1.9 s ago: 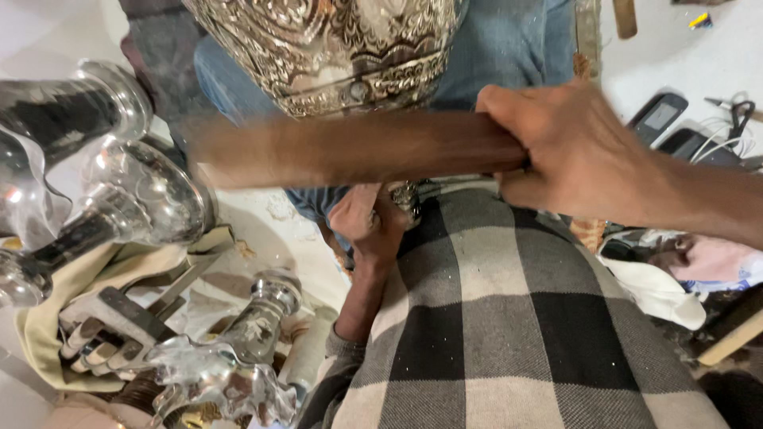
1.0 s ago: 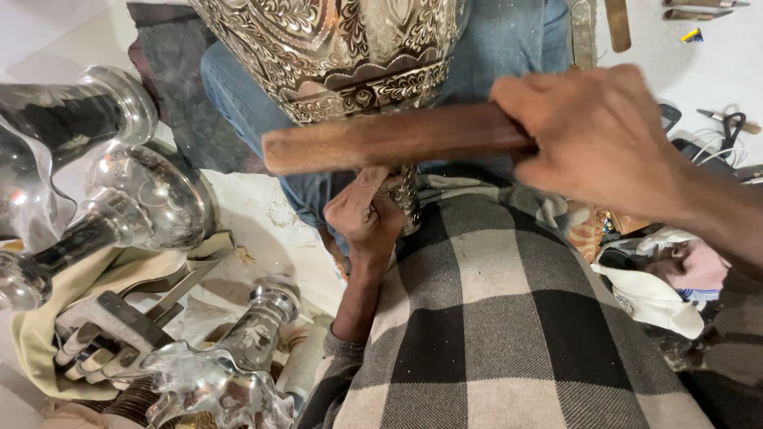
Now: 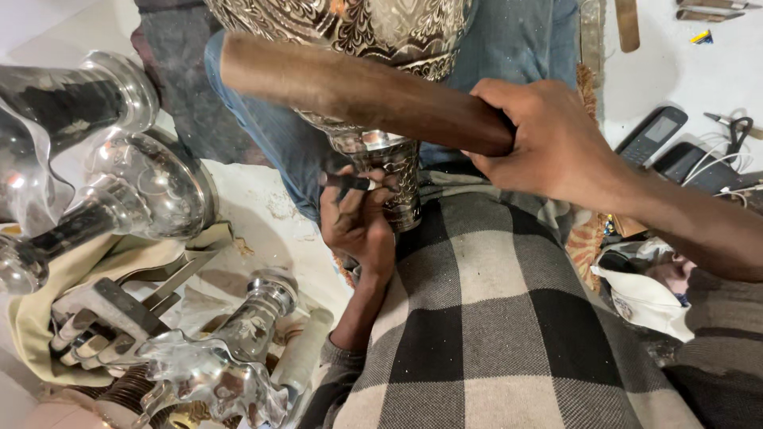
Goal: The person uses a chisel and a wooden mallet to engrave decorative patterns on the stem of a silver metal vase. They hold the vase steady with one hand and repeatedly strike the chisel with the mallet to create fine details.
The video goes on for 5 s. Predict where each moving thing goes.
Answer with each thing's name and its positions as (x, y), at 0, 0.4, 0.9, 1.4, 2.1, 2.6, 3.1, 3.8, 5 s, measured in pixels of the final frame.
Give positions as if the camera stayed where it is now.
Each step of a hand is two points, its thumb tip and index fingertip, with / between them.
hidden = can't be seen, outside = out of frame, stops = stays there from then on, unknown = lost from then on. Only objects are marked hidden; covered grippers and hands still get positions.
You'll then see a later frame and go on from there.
wooden mallet stick: (381, 98) (391, 127) (382, 123) (383, 182) (392, 192) (364, 209) (396, 178) (374, 189) (403, 157)
small metal chisel: (348, 182) (377, 167) (348, 173) hidden hidden hidden hidden hidden hidden
engraved silver vase: (355, 38) (347, 38) (342, 39) (341, 62) (338, 59) (338, 58) (338, 55) (345, 56) (359, 54)
left hand: (373, 183)/(369, 172) (373, 173)/(366, 155) (372, 179)/(374, 178) (375, 194)/(376, 201) (379, 190)/(374, 196) (383, 192)/(375, 192) (388, 193)/(377, 190) (397, 196)/(379, 191) (387, 189)/(381, 174)
right hand: (478, 158)/(477, 130) (496, 164)/(476, 122) (503, 149)/(492, 105) (495, 172)/(458, 131) (480, 164)/(484, 139) (473, 184)/(467, 162) (487, 158)/(510, 149) (466, 171)/(473, 147) (505, 153)/(513, 125)

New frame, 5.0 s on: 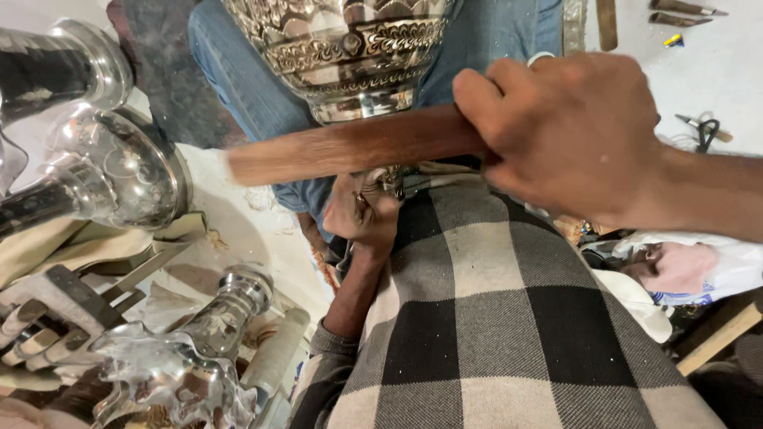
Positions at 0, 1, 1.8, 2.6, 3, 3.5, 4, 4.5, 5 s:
wooden mallet stick: (387, 141) (445, 63) (473, 131) (478, 131) (506, 106) (477, 134) (477, 134) (475, 137) (478, 149)
small metal chisel: hidden (348, 136) (387, 133) (379, 146) (386, 134) (378, 145) (387, 136) (391, 138) (386, 143)
engraved silver vase: (346, 38) (332, 40) (314, 39) (306, 40) stops
left hand: (369, 179)/(364, 164) (376, 148)/(372, 134) (349, 171)/(375, 119) (349, 178)/(371, 119) (350, 184)/(374, 122) (350, 186)/(371, 120) (349, 181)/(375, 122) stops
right hand: (489, 141)/(499, 110) (458, 137)/(469, 121) (507, 177)/(518, 154) (545, 158)/(549, 142) (540, 157)/(537, 140) (539, 168)/(546, 147) (533, 173)/(543, 146) (532, 174)/(534, 140) (528, 186)/(536, 158)

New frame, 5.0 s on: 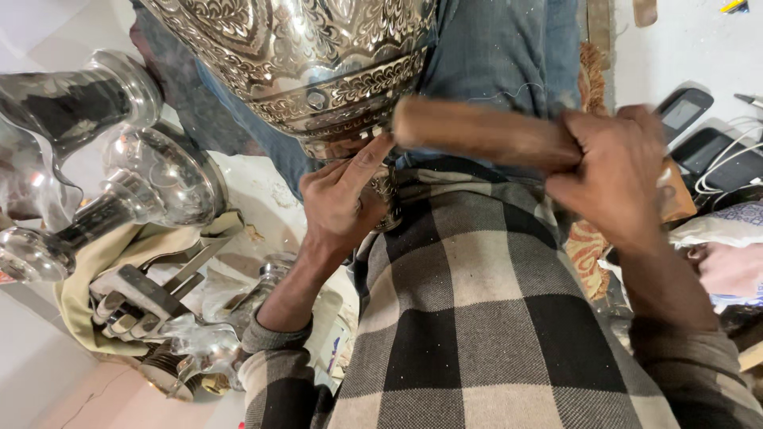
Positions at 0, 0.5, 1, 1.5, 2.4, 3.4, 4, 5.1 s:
wooden mallet stick: (498, 136) (503, 129) (497, 147) (551, 133) (551, 108) (594, 111) (568, 132) (542, 146)
small metal chisel: (393, 147) (405, 143) (422, 143) (421, 136) (322, 132) (417, 141) (419, 144) (423, 152)
engraved silver vase: (305, 55) (305, 54) (304, 53) (301, 53) (312, 47) (325, 50) stops
left hand: (363, 188)/(383, 130) (367, 188)/(392, 129) (372, 179)/(412, 133) (371, 181)/(412, 126) (348, 163)/(303, 118) (370, 176)/(402, 123) (376, 176)/(403, 133) (382, 174)/(410, 136)
right hand: (555, 173)/(563, 144) (548, 182)/(566, 162) (530, 189)/(550, 169) (530, 188)/(534, 182) (532, 170)/(548, 160) (537, 179)/(549, 184) (538, 187)/(548, 183) (553, 184)/(564, 180)

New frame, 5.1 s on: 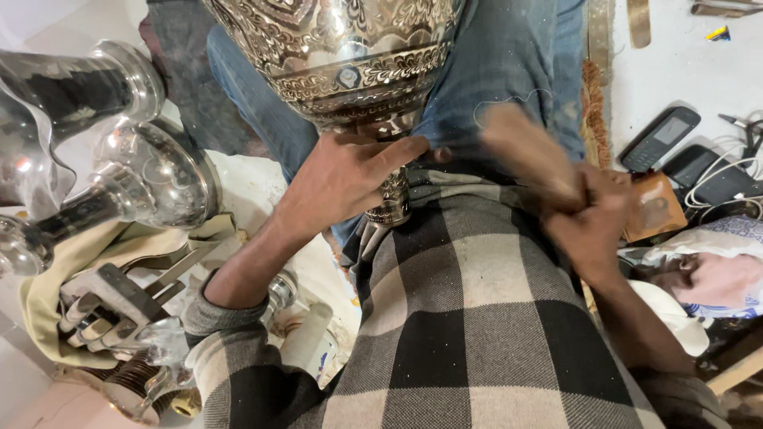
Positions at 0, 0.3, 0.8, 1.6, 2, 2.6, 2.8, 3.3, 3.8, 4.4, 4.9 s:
wooden mallet stick: (539, 161) (628, 191) (598, 204) (525, 171) (517, 173) (517, 165) (510, 162) (508, 142) (683, 91) (583, 112) (569, 127)
small metal chisel: (432, 155) (431, 161) (435, 165) (445, 157) (440, 148) (435, 147) (432, 147) (385, 145) (423, 134) (432, 136) (434, 138)
engraved silver vase: (343, 50) (345, 53) (342, 54) (337, 49) (333, 44) (331, 45) (333, 46) (353, 49) (370, 47) (377, 47) (376, 44)
left hand: (388, 177)/(420, 138) (387, 169)/(421, 141) (390, 162)/(424, 145) (388, 156)/(426, 136) (393, 167)/(426, 130) (383, 177)/(418, 132) (377, 177)/(412, 136) (357, 180)/(381, 135) (386, 170)/(413, 120) (392, 172)/(422, 118) (391, 169)/(422, 120)
right hand: (550, 198)/(560, 194) (551, 186)/(570, 187) (541, 202)/(550, 195) (542, 215)/(562, 204) (530, 210)/(536, 192) (530, 207)/(550, 196) (536, 217)/(553, 195) (538, 185)/(558, 160) (571, 146)/(597, 138) (590, 169)/(591, 167) (572, 175)/(574, 159)

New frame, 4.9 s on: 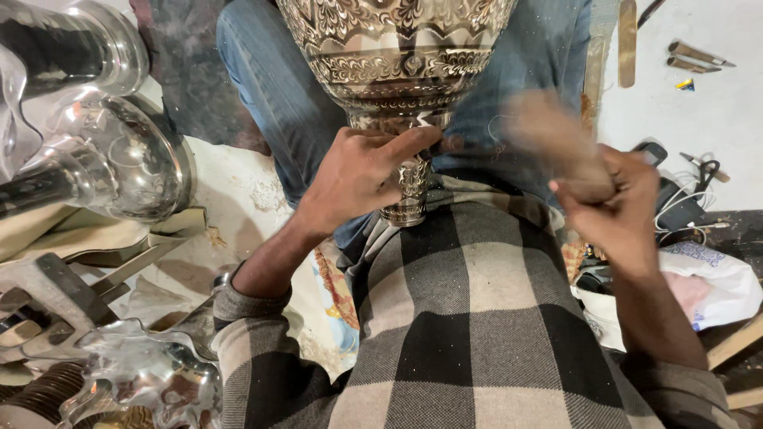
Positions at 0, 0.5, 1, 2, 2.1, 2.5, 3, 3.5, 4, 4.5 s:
wooden mallet stick: (563, 149) (536, 151) (547, 172) (533, 177) (623, 196) (540, 175) (644, 174) (473, 108) (442, 145) (376, 174)
small metal chisel: (444, 144) (447, 147) (455, 157) (463, 161) (465, 162) (460, 158) (383, 142) (406, 151) hidden hidden
engraved silver vase: (399, 45) (401, 44) (401, 46) (394, 46) (393, 46) (388, 42) (390, 44) (368, 52) (368, 51) (360, 47)
left hand: (394, 171)/(437, 125) (394, 165)/(438, 130) (404, 164)/(446, 136) (415, 161)/(454, 140) (420, 156)/(460, 140) (406, 170)/(449, 137) (408, 154)/(399, 159) (394, 164)/(387, 124) (395, 161)/(388, 160) (393, 164)/(386, 149)
right hand: (563, 193)/(564, 179) (559, 200)/(570, 181) (547, 205)/(557, 188) (544, 204)/(560, 198) (549, 186)/(558, 191) (549, 200)/(565, 184) (520, 200)/(534, 187) (517, 164)/(534, 135) (554, 167)/(556, 130) (499, 177)/(516, 141)

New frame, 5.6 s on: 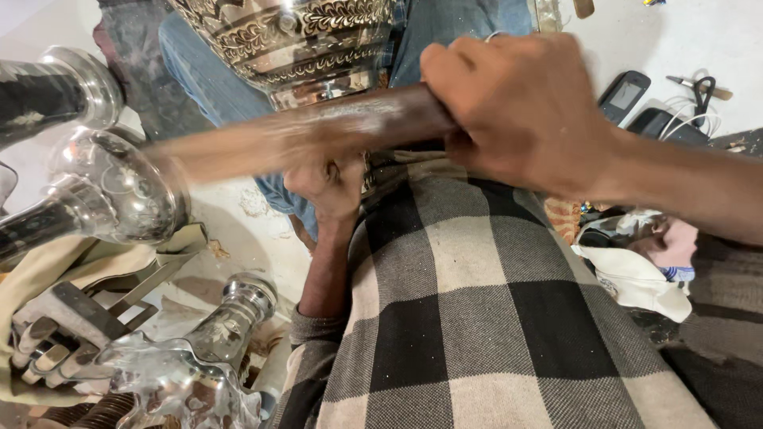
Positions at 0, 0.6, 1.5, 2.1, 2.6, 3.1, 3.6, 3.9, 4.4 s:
wooden mallet stick: (328, 133) (315, 127) (317, 120) (304, 105) (272, 175) (317, 127) (277, 175) (341, 140) (319, 156)
engraved silver vase: (292, 33) (291, 28) (290, 23) (296, 21) (313, 31) (312, 31) (319, 34) (327, 33) (330, 34)
left hand: (348, 146)/(340, 128) (337, 146)/(327, 122) (339, 152)/(332, 128) (335, 155)/(293, 133) (352, 154)/(345, 147) (339, 147)/(341, 146) (364, 158)/(356, 142) (366, 156)/(363, 146) (366, 146)/(354, 134)
right hand: (454, 128)/(448, 86) (436, 116)/(435, 80) (424, 98)/(432, 77) (440, 127)/(423, 83) (399, 143)/(384, 101) (442, 134)/(437, 94) (435, 147)/(415, 112) (442, 116)/(432, 83) (437, 127)/(427, 93)

